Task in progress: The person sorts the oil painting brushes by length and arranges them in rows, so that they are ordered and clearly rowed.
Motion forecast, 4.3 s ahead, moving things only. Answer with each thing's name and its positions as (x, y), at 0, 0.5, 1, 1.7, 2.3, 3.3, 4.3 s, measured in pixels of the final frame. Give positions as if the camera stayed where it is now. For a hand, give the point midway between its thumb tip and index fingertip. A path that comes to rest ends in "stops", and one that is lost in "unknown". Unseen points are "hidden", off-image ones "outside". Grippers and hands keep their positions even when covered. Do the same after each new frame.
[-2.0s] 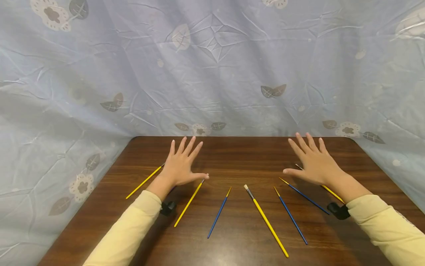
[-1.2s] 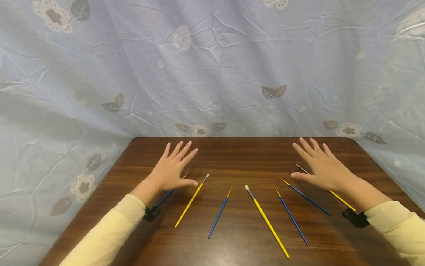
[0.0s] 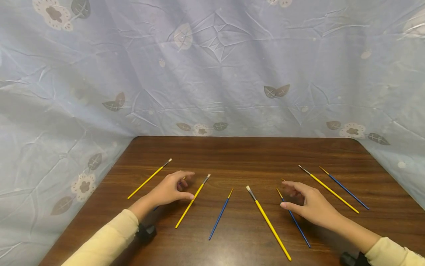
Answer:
yellow paintbrush: (192, 201) (192, 201) (192, 201) (192, 202) (190, 200) (190, 198) (202, 180)
thick yellow paintbrush: (268, 222) (268, 222) (268, 222) (269, 223) (271, 222) (271, 218) (271, 183)
left hand: (194, 185) (197, 189) (198, 190) (201, 191) (199, 190) (196, 187) (206, 170)
right hand: (280, 192) (269, 207) (262, 211) (259, 213) (261, 213) (263, 209) (267, 176)

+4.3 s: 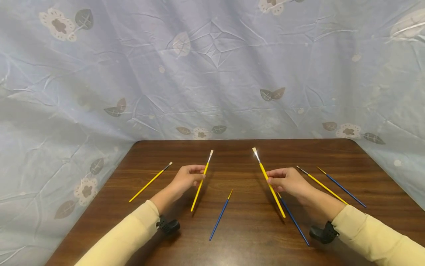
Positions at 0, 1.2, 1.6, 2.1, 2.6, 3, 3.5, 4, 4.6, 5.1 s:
yellow paintbrush: (202, 181) (224, 158) (225, 158) (228, 157) (228, 157) (228, 157) (228, 158) (229, 159) stops
thick yellow paintbrush: (269, 183) (256, 154) (252, 156) (250, 156) (250, 157) stops
left hand: (205, 172) (223, 150) (224, 152) (227, 153) (228, 154) (229, 155) (229, 155) (229, 156) stops
right hand: (265, 176) (254, 150) (250, 152) (248, 152) stops

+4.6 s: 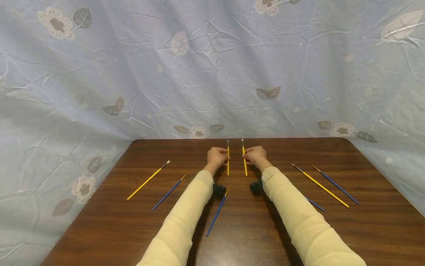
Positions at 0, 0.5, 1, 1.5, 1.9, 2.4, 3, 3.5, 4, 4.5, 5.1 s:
left hand: (229, 155) (229, 155) (229, 155) (227, 151) (220, 148) (199, 149) (170, 159) (152, 166) (151, 171) (153, 173) (154, 175)
right hand: (242, 153) (242, 153) (243, 152) (246, 148) (250, 146) (260, 146) (282, 153) (302, 165) (308, 173) (308, 176) (308, 179)

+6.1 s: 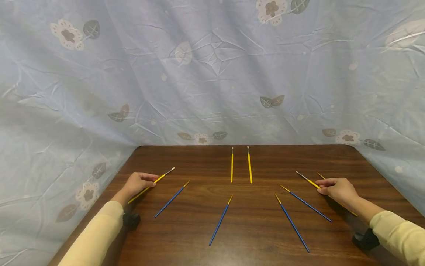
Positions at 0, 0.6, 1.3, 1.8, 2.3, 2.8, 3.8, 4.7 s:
yellow paintbrush: (151, 185) (153, 181) (176, 173) (195, 168) (208, 165) (216, 163) (221, 162) (221, 163)
yellow paintbrush: (327, 194) (326, 189) (305, 176) (288, 170) (274, 165) (264, 164) stops
left hand: (157, 180) (158, 175) (179, 167) (197, 163) (209, 158) (215, 157) (221, 157) (221, 158)
right hand: (315, 187) (314, 182) (296, 168) (281, 163) (269, 158) (261, 157) stops

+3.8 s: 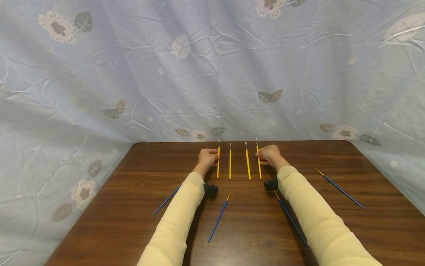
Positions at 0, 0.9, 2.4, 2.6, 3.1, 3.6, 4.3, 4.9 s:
left hand: (218, 154) (219, 155) (220, 156) (220, 156) (219, 154) (222, 154) (223, 174) (222, 193)
right hand: (256, 152) (257, 155) (257, 154) (257, 154) (257, 151) (257, 151) (265, 164) (279, 183)

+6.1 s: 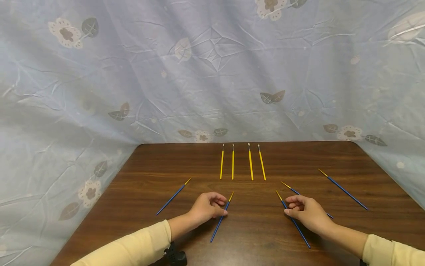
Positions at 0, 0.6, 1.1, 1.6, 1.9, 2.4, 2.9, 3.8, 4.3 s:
blue paintbrush: (222, 217) (222, 217) (221, 214) (220, 214) (220, 214) (219, 212) (222, 210) (231, 211) (230, 211)
blue paintbrush: (293, 219) (292, 219) (294, 219) (296, 218) (297, 218) (293, 214) (280, 207) (259, 207) (257, 210)
left hand: (226, 206) (228, 209) (228, 207) (226, 206) (225, 206) (224, 204) (226, 200) (232, 198) (232, 198)
right hand: (284, 206) (282, 209) (283, 210) (285, 211) (286, 210) (282, 205) (272, 197) (255, 196) (253, 200)

